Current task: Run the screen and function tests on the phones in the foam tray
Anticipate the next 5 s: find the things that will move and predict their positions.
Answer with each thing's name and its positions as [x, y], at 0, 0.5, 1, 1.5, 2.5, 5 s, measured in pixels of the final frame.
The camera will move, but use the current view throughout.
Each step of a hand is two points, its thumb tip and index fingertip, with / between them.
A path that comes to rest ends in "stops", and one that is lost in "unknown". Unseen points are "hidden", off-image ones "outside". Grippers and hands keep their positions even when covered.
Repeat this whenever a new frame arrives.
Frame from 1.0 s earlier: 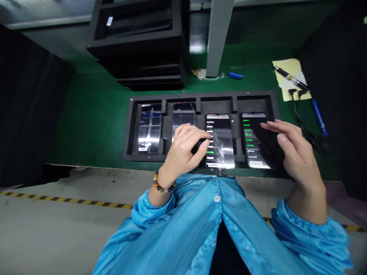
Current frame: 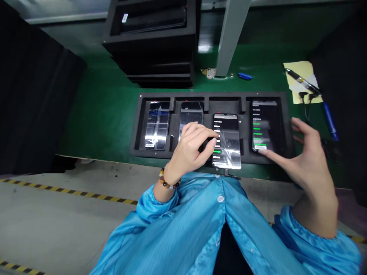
right hand: [261, 155]/[294, 118] [233, 159]/[234, 139] [240, 143]/[229, 138] [243, 140]/[232, 134] [242, 141]/[231, 135] [306, 83]/[321, 75]

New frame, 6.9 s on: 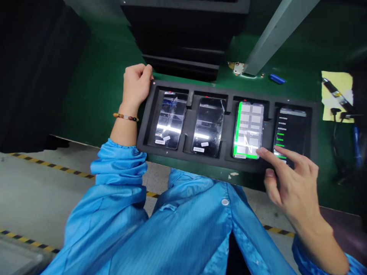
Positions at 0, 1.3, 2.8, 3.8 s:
right hand: [267, 170]/[259, 150] [262, 120]/[256, 97] [255, 166]/[251, 144] [262, 148]/[264, 124]

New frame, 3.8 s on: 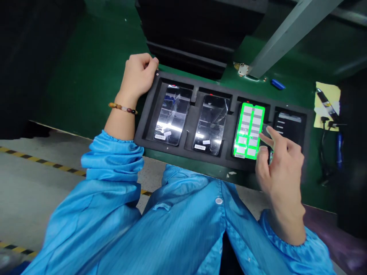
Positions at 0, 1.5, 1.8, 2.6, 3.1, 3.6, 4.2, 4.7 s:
smartphone with pink lock screen: [288, 133] [288, 133] [288, 133] [288, 133] [290, 140] [292, 141] [290, 141] [296, 141]
right hand: [261, 149]/[265, 126] [253, 126]/[253, 106] [256, 133]/[254, 115] [289, 148]/[303, 131] [265, 136]/[297, 124] [265, 137]/[306, 125] [265, 136]/[300, 128] [274, 138]/[310, 124]

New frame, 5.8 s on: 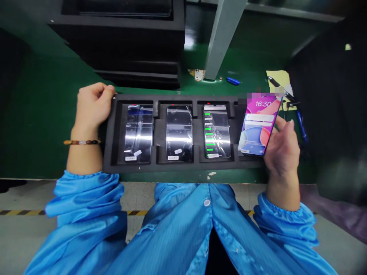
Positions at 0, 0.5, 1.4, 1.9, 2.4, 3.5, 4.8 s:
smartphone with pink lock screen: [259, 125] [259, 126] [259, 127] [260, 129] [262, 131] [258, 129] [247, 130]
right hand: [287, 120]/[264, 114] [290, 126]/[266, 114] [289, 126]/[266, 114] [297, 129]/[268, 119] [293, 130]/[270, 128] [293, 124]/[265, 121] [280, 132]/[283, 111]

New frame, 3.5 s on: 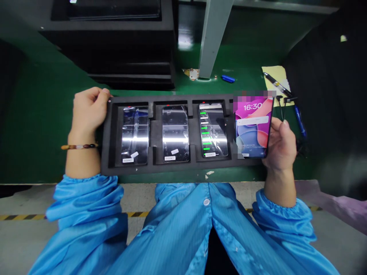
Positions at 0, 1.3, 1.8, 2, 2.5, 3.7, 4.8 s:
smartphone with pink lock screen: [253, 126] [242, 129] stops
right hand: [289, 120]/[261, 118] [276, 128]/[278, 107] [224, 143]/[215, 131] [226, 141]/[217, 125] [226, 144]/[215, 128] [225, 144]/[215, 132] [227, 140]/[215, 128]

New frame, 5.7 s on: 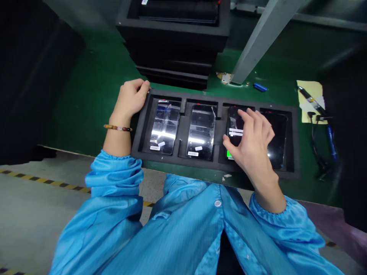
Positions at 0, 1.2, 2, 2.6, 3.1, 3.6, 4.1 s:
right hand: [224, 136]/[237, 111] [254, 150]/[248, 140] [254, 147]/[248, 137] [240, 130]/[243, 117] [243, 132]/[243, 123] [245, 149]/[242, 131] [245, 148]/[236, 141]

